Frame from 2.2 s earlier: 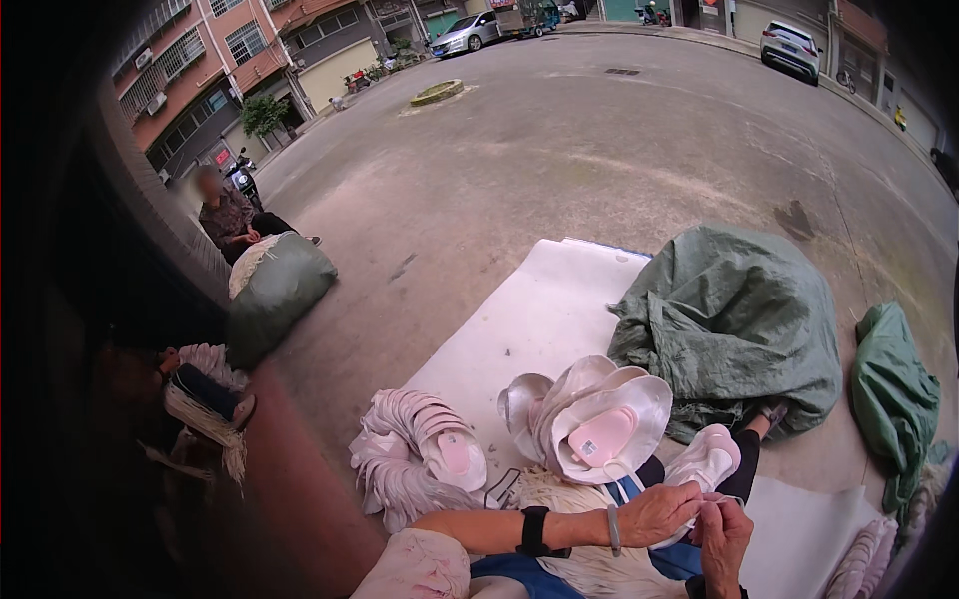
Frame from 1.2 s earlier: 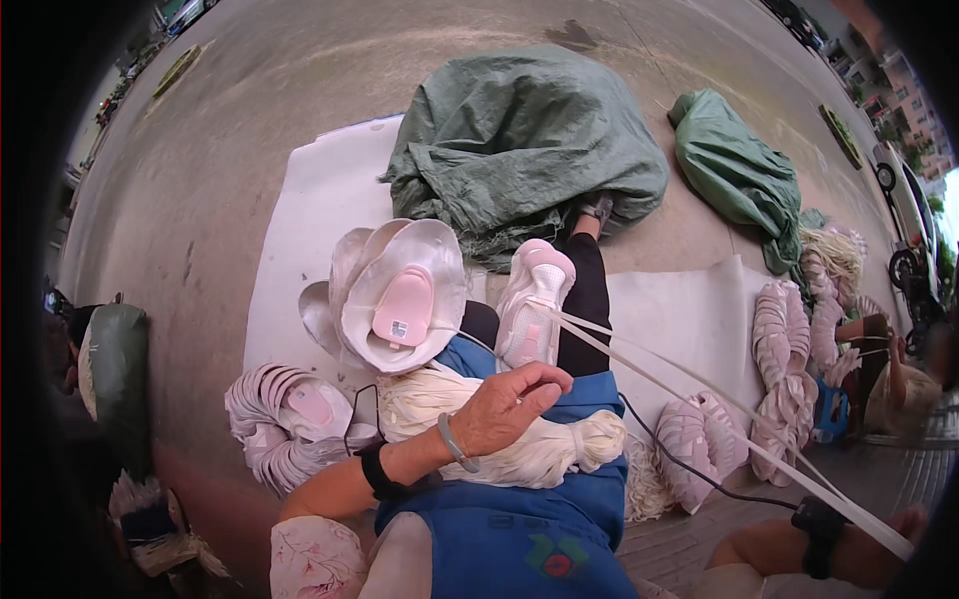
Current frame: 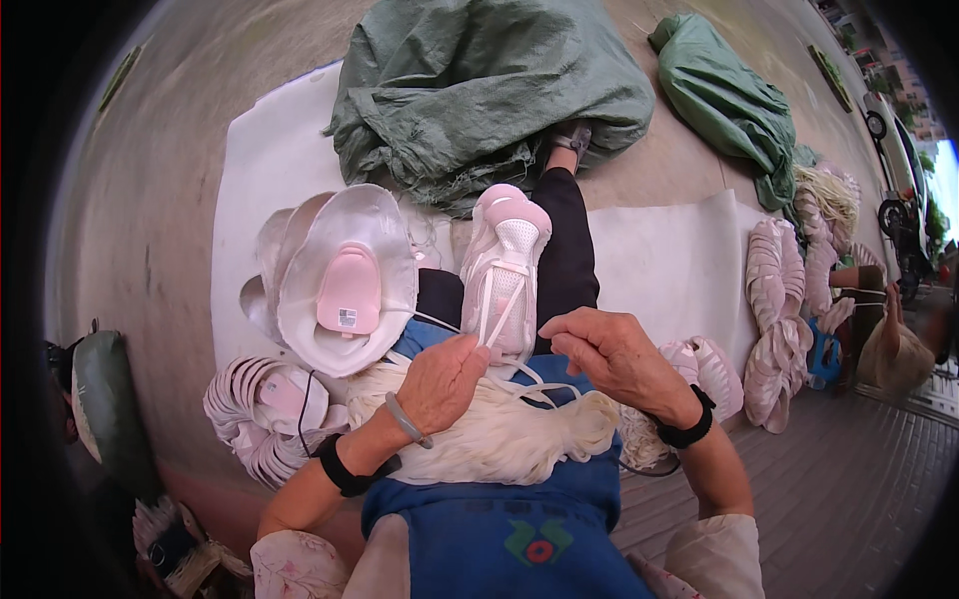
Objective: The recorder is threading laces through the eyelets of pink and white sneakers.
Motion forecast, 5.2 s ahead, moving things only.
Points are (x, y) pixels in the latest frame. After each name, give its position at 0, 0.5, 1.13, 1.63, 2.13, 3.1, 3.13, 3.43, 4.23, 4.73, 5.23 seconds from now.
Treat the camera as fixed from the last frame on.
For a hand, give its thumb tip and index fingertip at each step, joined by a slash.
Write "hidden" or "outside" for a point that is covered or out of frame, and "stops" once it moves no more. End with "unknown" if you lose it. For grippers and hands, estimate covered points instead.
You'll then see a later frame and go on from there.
white shoelace: (494, 326) (505, 305) (499, 281) (507, 278) (508, 283) (500, 279) (498, 280) (490, 278) (504, 278) stops
left hand: (481, 349)/(477, 359) (510, 360)/(500, 360) (184, 327)/(192, 339) (99, 351)/(101, 335) (446, 291)/(450, 259) (447, 287)/(446, 286) (450, 293)/(450, 293) (460, 288)/(456, 294) (461, 278)/(460, 275) (465, 276)/(466, 272) (475, 265)/(467, 260)
right hand: (558, 344)/(551, 342) (510, 325)/(510, 338) (590, 335)/(599, 347) (614, 324)/(621, 343) (551, 370)/(560, 359) (507, 312)/(510, 310) (504, 312)/(508, 310) (516, 304)/(516, 298) (543, 291)/(543, 288) (546, 288)/(549, 295) (547, 286)/(547, 296)

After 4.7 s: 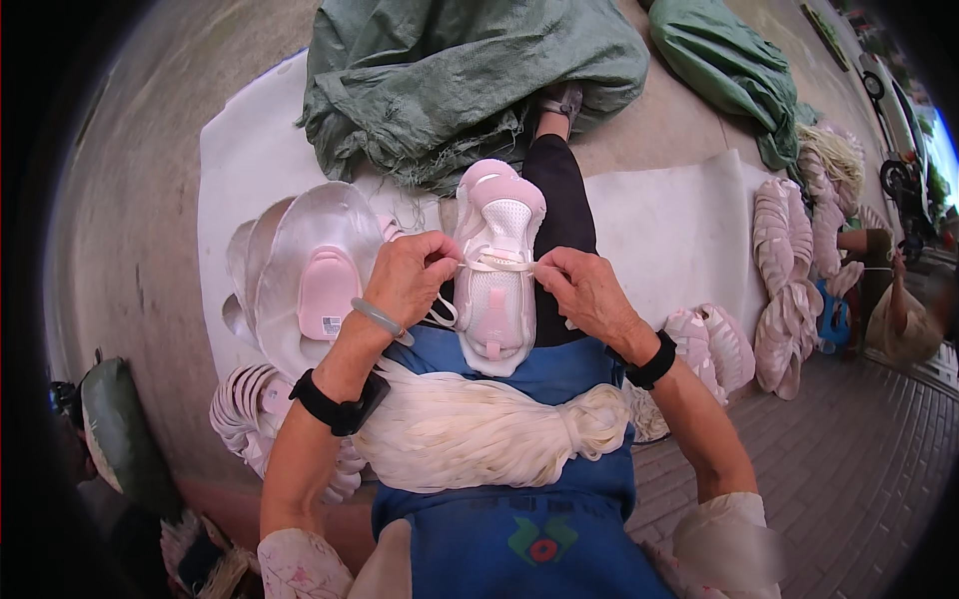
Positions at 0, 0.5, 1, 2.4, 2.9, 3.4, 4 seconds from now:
white shoelace: (496, 265) (500, 263) (502, 261) (493, 260) (521, 265) (499, 246) (507, 241)
pink and white sneaker upper: (498, 273) (498, 272) (500, 270) (495, 275) (516, 279) (497, 244) (508, 251)
left hand: (451, 265)/(452, 261) (461, 253)/(452, 247) (459, 250)/(447, 246) (460, 290)/(452, 271) (493, 303)/(491, 285) (470, 272)/(464, 255) (484, 275)/(468, 256)
right hand: (542, 272)/(546, 278) (543, 270)/(544, 279) (543, 270)/(546, 279) (520, 301)/(532, 285) (534, 296)/(540, 281) (503, 269)/(508, 253) (524, 265)/(534, 250)

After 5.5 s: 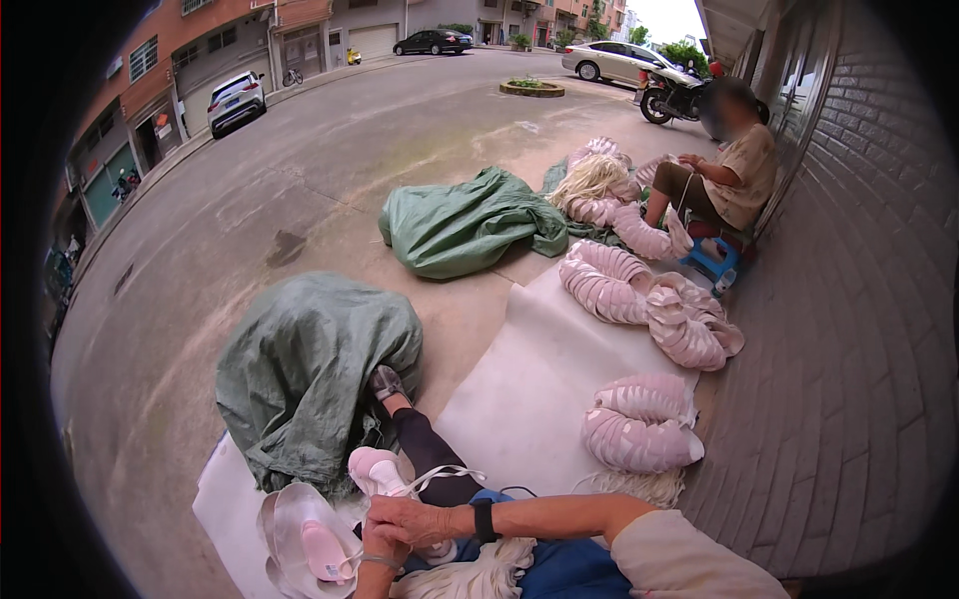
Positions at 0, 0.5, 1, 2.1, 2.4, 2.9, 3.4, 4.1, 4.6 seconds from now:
white shoelace: (411, 488) (413, 482) (408, 489) (409, 517) (434, 520) (430, 512) (423, 517) (419, 517) (424, 528)
pink and white sneaker upper: (393, 491) (398, 491) (392, 493) (401, 509) stops
left hand: (412, 523)/(401, 509) (399, 512)/(385, 508) (386, 513)/(378, 513) (411, 535)/(428, 544) (520, 556)/(527, 561) (466, 559)/(473, 562) (397, 506)/(390, 502) (397, 516)/(401, 529) (420, 520)/(426, 525)
right hand: (378, 532)/(382, 529) (403, 509)/(404, 503) (397, 515)/(395, 510) (447, 564)/(456, 573) (455, 518)/(460, 536) (458, 525)/(462, 538) (449, 545)/(452, 557) (452, 557)/(466, 567) (439, 516)/(445, 511)

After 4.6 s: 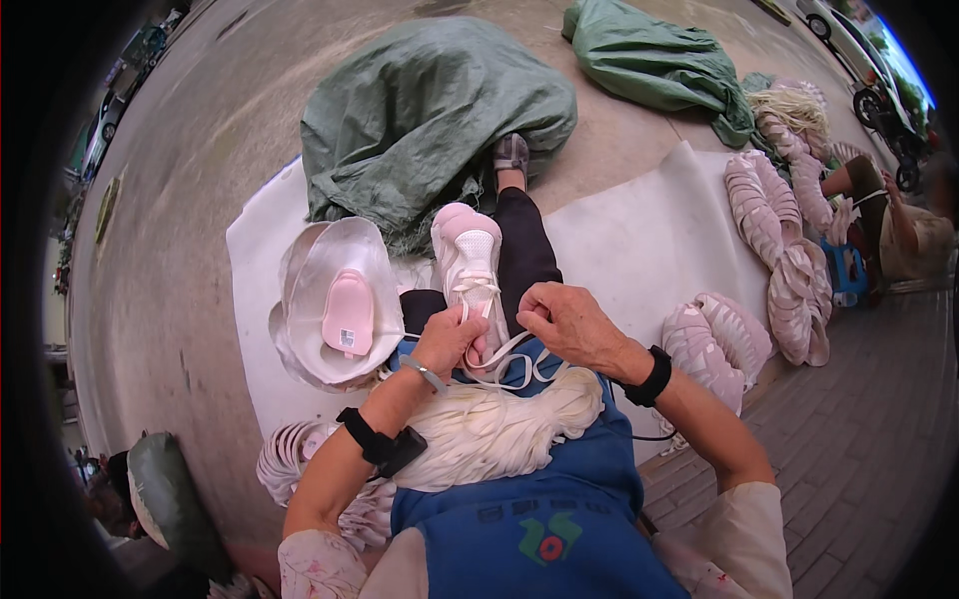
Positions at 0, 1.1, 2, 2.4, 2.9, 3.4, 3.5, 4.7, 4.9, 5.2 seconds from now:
white shoelace: (487, 332) (479, 304) (480, 311) (468, 304) (474, 309) (468, 310) (469, 310) (467, 308) (474, 306) (484, 302)
left hand: (484, 319)/(488, 328) (489, 331)/(483, 339) (471, 329)/(446, 330) (455, 324)/(430, 328) (455, 335)/(440, 346) (449, 332)/(449, 349) (443, 333)/(443, 352) (457, 347)/(440, 344) (460, 335)/(441, 328) (469, 343)/(450, 329)
right hand: (517, 329)/(526, 326) (505, 283)/(497, 278) (499, 330)/(515, 313) (503, 323)/(512, 311) (500, 298)/(512, 288) (497, 297)/(501, 289) (499, 291)/(507, 284) (506, 322)/(498, 277) (513, 319)/(503, 277) (520, 320)/(511, 284)

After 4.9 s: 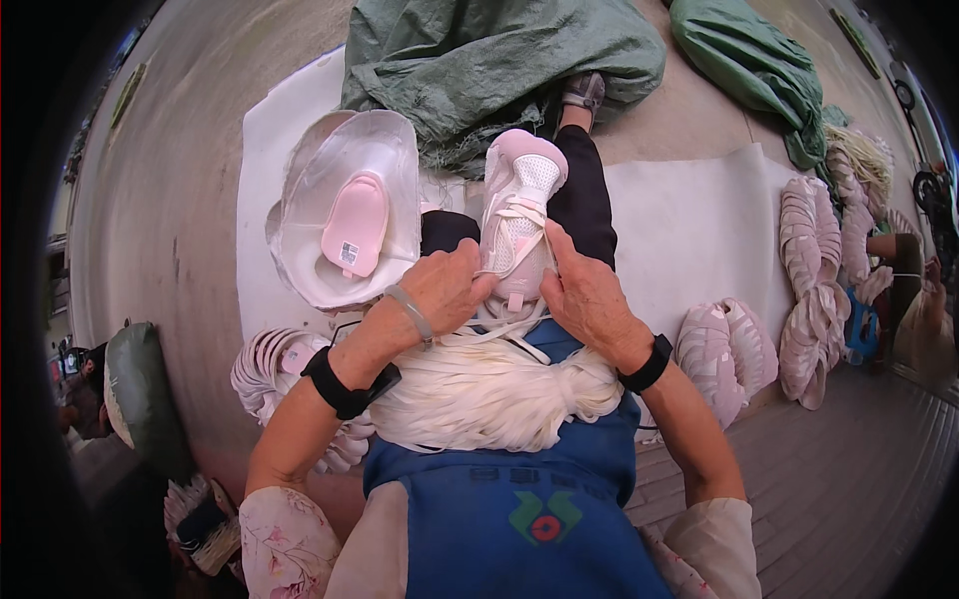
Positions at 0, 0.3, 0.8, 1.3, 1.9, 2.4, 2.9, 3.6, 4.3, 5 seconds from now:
white shoelace: (512, 252) (525, 249) (510, 266) (537, 271) (508, 280) (522, 252) (503, 252) (578, 210) (492, 248) (833, 202)
left hand: (489, 281)/(468, 267) (496, 291)/(477, 270) (490, 325)/(473, 321) (563, 414)/(553, 404) (472, 283)/(485, 291) (497, 265)/(494, 262) (498, 290)/(499, 297) (172, 280)/(194, 273) (88, 272)/(120, 239) (764, 195)/(681, 211)
right hand: (554, 278)/(555, 227) (561, 281)/(561, 237) (561, 288)/(561, 272) (530, 298)/(523, 297) (501, 349)/(515, 345) (476, 401)/(474, 376) (539, 291)/(532, 262) (833, 249)/(819, 236) (604, 174)/(561, 151) unknown

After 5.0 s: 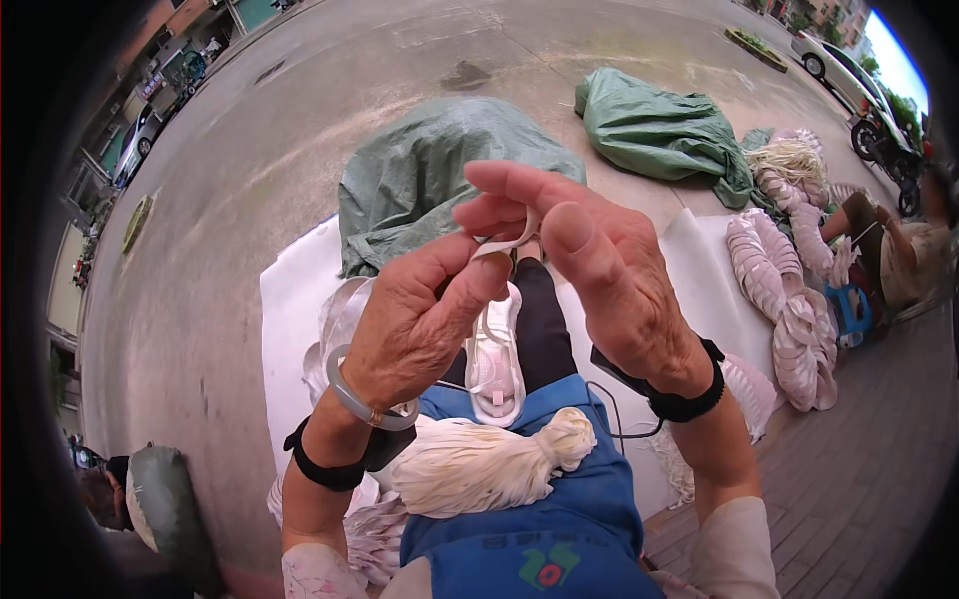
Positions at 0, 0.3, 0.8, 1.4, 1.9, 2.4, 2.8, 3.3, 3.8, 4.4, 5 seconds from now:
white shoelace: (502, 255) (443, 264) (415, 231) (380, 321) (468, 345) (490, 346) stops
left hand: (497, 264)/(503, 282) (400, 174)/(432, 255) (286, 161)/(331, 304) (195, 290)/(223, 291) (250, 362)/(270, 367) (472, 347)/(459, 361) (456, 346)/(445, 353) (438, 337)/(439, 343) (456, 365)/(456, 364) (457, 353)/(459, 350) (458, 343)/(456, 340)
right hand: (554, 209)/(490, 179) (569, 216)/(530, 204) (476, 317)/(454, 290) (609, 263)/(582, 278) (711, 304)/(699, 314) (526, 351)/(526, 345) (545, 357)/(548, 367) (562, 365)/(555, 359) (537, 383)/(534, 369) (542, 382)/(539, 374) (526, 349)/(527, 351)

